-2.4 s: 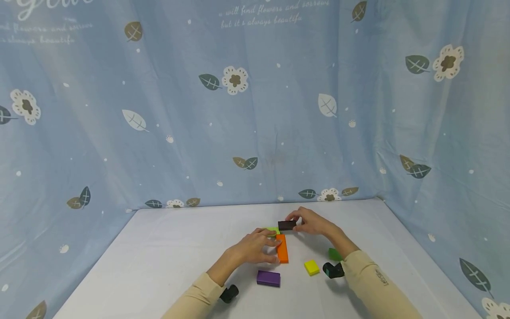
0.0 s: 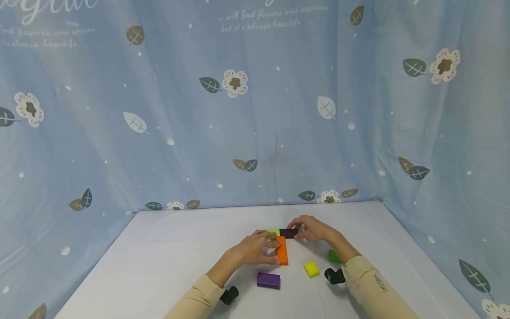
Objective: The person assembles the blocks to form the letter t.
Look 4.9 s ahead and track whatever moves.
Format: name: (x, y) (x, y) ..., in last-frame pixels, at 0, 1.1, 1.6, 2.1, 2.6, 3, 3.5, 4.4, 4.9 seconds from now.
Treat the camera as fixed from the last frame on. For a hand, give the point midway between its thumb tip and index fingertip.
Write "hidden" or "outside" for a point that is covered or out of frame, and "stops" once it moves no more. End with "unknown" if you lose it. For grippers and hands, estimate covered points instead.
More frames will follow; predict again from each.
right hand: (291, 236) (291, 235) (291, 235) (291, 234) (293, 231) (294, 232) (292, 240) (289, 256) (286, 265)

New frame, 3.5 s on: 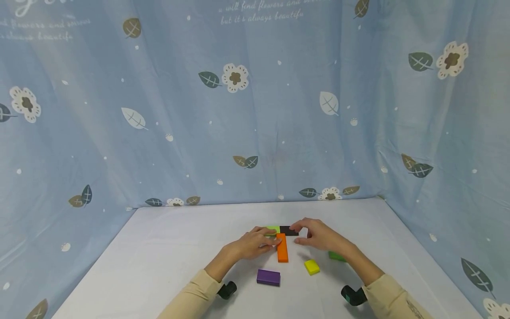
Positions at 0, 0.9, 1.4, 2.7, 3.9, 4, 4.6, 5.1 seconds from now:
right hand: (292, 238) (289, 254) (287, 263) (276, 280) (274, 282) (274, 282) (277, 280) (281, 276)

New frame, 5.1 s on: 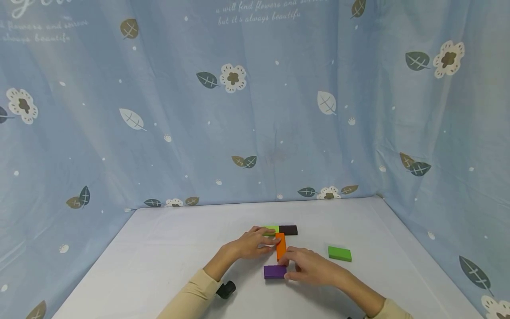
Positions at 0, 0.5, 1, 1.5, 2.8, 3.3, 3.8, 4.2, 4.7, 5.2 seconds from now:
purple rectangular block: (275, 272) (283, 267) (288, 258) (292, 252) (292, 229) (290, 226) (290, 222) (288, 221) (286, 219) (284, 219)
right hand: (280, 276) (287, 271) (293, 262) (297, 256) (296, 235) (296, 231) (295, 228) (293, 226) (290, 224) (287, 223)

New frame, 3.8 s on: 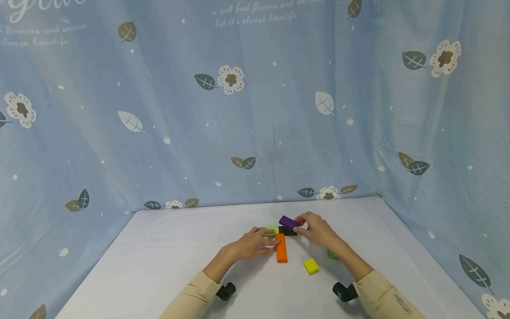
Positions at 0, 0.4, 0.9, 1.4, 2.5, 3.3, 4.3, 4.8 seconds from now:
purple rectangular block: (289, 222) (288, 221) (285, 220) (284, 220) (279, 219) stops
right hand: (294, 228) (292, 226) (289, 225) (286, 224) (281, 223) (280, 223) (280, 223) (281, 217)

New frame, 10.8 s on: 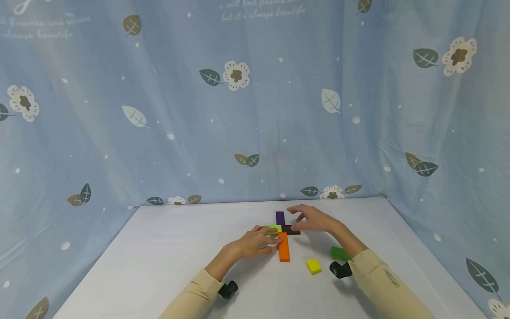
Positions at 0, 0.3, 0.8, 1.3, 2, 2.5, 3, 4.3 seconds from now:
right hand: (288, 220) (289, 225) (294, 235) (306, 252) (314, 265) stops

